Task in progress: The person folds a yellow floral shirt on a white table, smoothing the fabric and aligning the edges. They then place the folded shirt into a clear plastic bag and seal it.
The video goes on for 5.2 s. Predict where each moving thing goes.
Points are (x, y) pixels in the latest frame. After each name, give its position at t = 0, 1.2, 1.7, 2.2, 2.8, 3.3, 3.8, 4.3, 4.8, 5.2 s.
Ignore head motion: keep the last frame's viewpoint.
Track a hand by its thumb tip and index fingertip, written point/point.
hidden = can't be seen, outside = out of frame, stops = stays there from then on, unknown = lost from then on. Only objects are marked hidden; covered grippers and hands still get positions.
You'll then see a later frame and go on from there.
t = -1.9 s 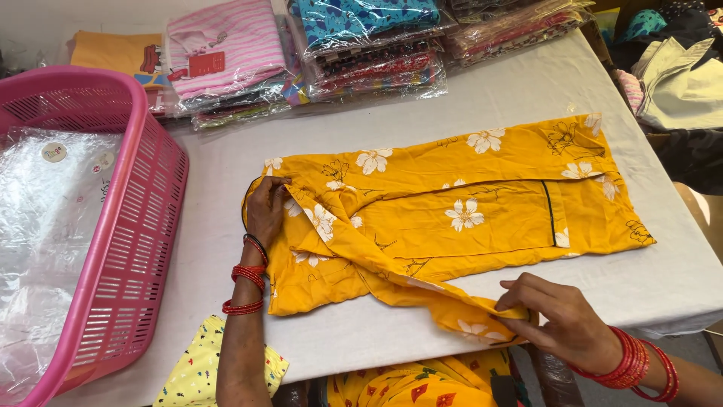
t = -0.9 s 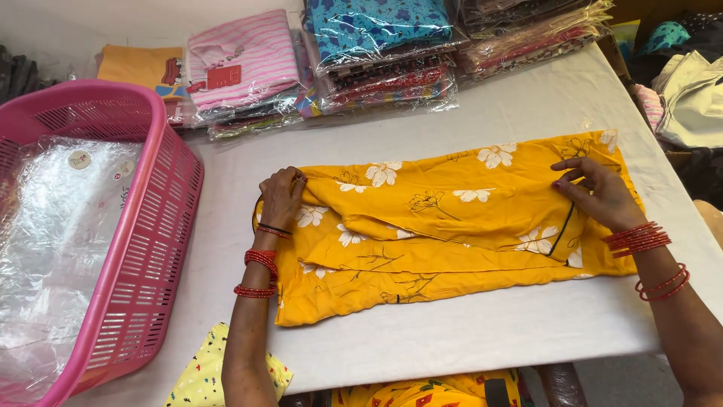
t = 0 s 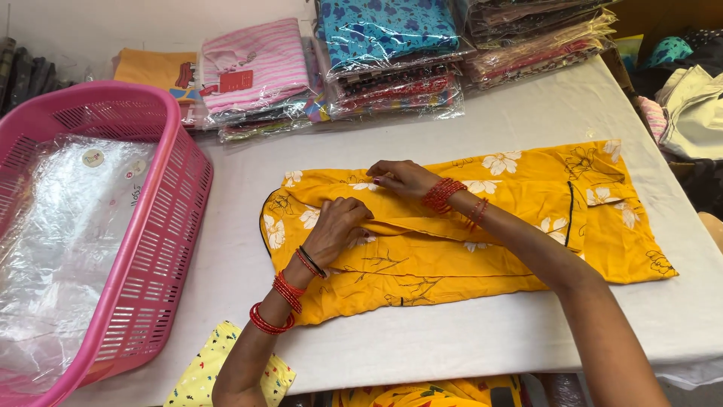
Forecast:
left hand: (369, 232)/(368, 218) (360, 244)/(365, 237) (369, 259)/(367, 258) (390, 250)/(370, 248) (303, 208)/(277, 182) (349, 219)/(337, 188) (379, 209)/(370, 179) (385, 207)/(368, 180) (404, 215)/(392, 186) (426, 209)/(427, 192)
right hand: (377, 181)/(372, 174) (335, 206)/(342, 195) (321, 182)/(328, 176) (349, 171)/(344, 156) (542, 217)/(540, 181) (565, 207)/(568, 178) (613, 204)/(608, 189) (621, 193)/(637, 185) (572, 204)/(628, 207) (574, 206)/(597, 193)

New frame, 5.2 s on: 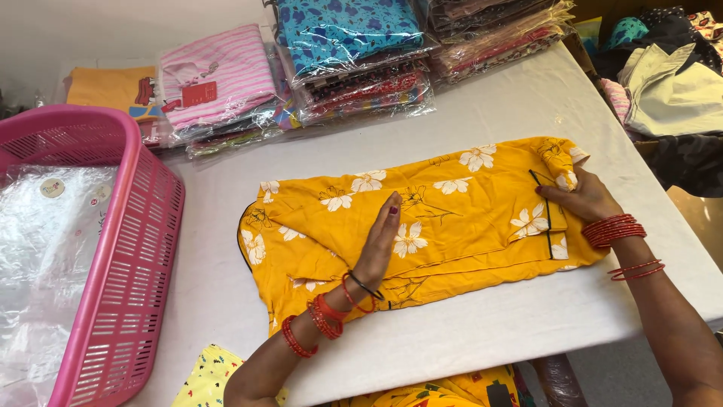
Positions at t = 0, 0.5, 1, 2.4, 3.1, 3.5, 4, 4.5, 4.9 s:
yellow floral shirt: (424, 226) (404, 236) (342, 240) (347, 251) (320, 239) (302, 231) (333, 238) (381, 231) (423, 231)
left hand: (394, 213)/(396, 195) (385, 210)/(404, 201) (221, 316)/(247, 284) (407, 320)/(393, 262) (328, 241)/(340, 229) (264, 220)/(281, 209) (368, 259)/(371, 252) (450, 263)/(445, 241) (475, 273)/(474, 240)
right hand: (537, 193)/(557, 178) (468, 164)/(464, 149) (309, 220)/(318, 184) (432, 204)/(412, 183) (388, 189)/(374, 179) (350, 157)/(342, 151) (382, 178)/(373, 173) (433, 169)/(424, 167) (501, 147)/(480, 136)

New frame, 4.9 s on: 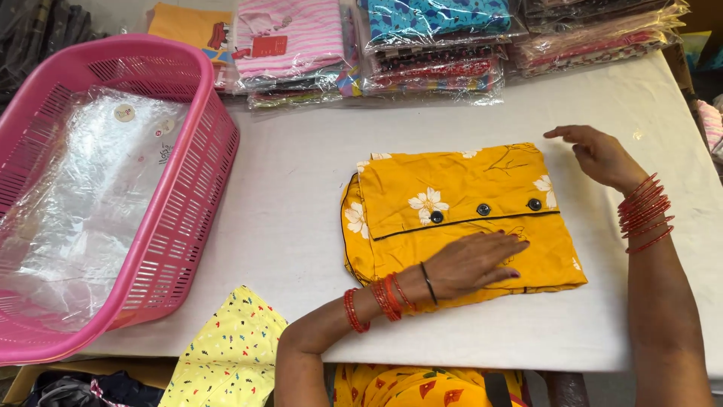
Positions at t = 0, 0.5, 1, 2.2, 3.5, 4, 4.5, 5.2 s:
clear plastic bag: (93, 198) (93, 198) (93, 198) (93, 198) (93, 198) (96, 194) (82, 182) (259, 120)
left hand: (510, 276)/(517, 243) (406, 318)/(391, 301) (398, 289)/(389, 285) (374, 171)/(372, 155) (171, 191)/(169, 181) (167, 184)/(161, 184) (117, 144)/(110, 148) (339, 156)/(335, 151)
right hand: (568, 153)/(549, 137) (486, 244)/(479, 205) (408, 265)/(405, 251) (407, 277)/(389, 248) (408, 249)/(400, 213) stops

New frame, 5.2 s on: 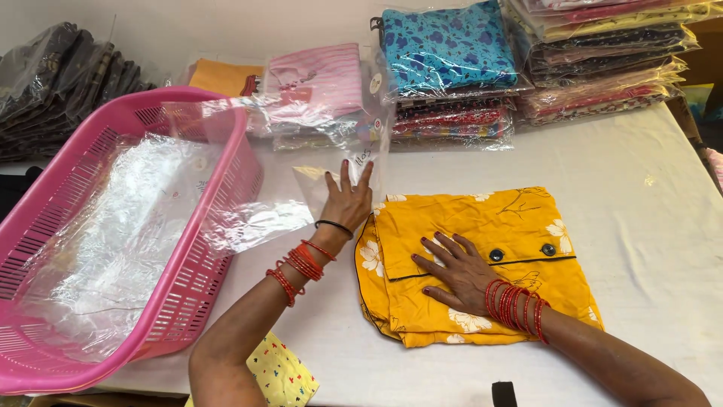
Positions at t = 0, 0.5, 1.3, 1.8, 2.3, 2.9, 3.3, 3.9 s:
yellow floral shirt: (474, 267) (474, 267) (475, 267) (476, 267) (497, 259) (522, 259) (525, 262) (542, 261)
clear plastic bag: (282, 164) (307, 220) stops
left hand: (355, 194)/(352, 190) (368, 205)/(365, 166) (448, 222)/(431, 186) (434, 234)/(423, 213) (450, 233)/(452, 211) (453, 255)/(445, 210) (465, 265)/(473, 243) (526, 269)/(526, 245)
right hand: (425, 291)/(417, 256) (425, 294)/(415, 257) (569, 318)/(599, 313) (570, 302)/(580, 294) (598, 242)/(598, 217) (599, 311)/(631, 278) (537, 314)/(567, 283) (519, 293)/(542, 263)

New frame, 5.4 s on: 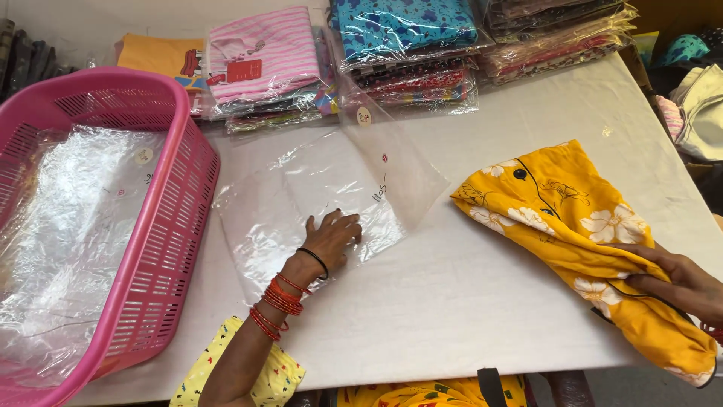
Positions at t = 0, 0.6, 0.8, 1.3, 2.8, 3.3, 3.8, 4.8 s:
yellow floral shirt: (576, 243) (568, 243) (566, 244) (564, 242) stops
clear plastic bag: (328, 203) (336, 234) (340, 272) (358, 241) (322, 198) (345, 175) (376, 266) (363, 252)
left hand: (345, 254)/(355, 243) (369, 275)/(365, 211) (370, 218)/(335, 209) (358, 184)/(346, 171) (238, 243)/(257, 200) (341, 95)/(342, 116) (434, 183)/(429, 187) (419, 289)/(446, 237)
right hand: (623, 278)/(609, 252) (607, 284)/(594, 255) (606, 282)/(594, 255) (602, 287)/(593, 251) (588, 280)/(586, 230) (592, 283)/(586, 235) stops

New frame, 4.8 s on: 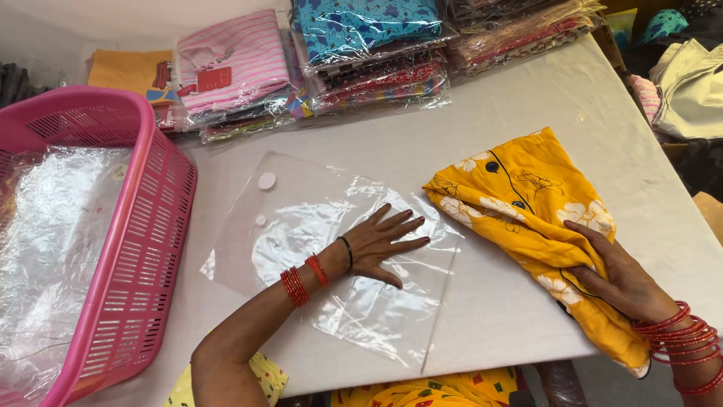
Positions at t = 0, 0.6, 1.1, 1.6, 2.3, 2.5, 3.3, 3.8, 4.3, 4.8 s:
yellow floral shirt: (540, 232) (539, 234) (549, 227) (473, 199) (475, 238) (467, 237) (471, 233) (487, 259) (491, 262) (493, 270)
clear plastic bag: (337, 258) (330, 225) (320, 222) (318, 220) (300, 220) (291, 227) (304, 209) (307, 209) stops
left hand: (403, 290)/(427, 236) (428, 246)/(415, 220) (397, 234)/(400, 235) (414, 244)/(410, 219) (378, 228)/(381, 198) (362, 245)/(374, 207) (378, 238)/(392, 201) (379, 235)/(394, 202) (378, 232)/(386, 193) (380, 233)/(388, 191)
right hand: (575, 273)/(568, 225) (555, 281)/(588, 205) (580, 243)/(577, 183) (532, 206)/(483, 148) (532, 255)/(492, 224) (522, 251)/(487, 217) (515, 246)/(477, 207) (495, 223)/(475, 182) (459, 233)/(462, 205) (447, 291)/(419, 247)

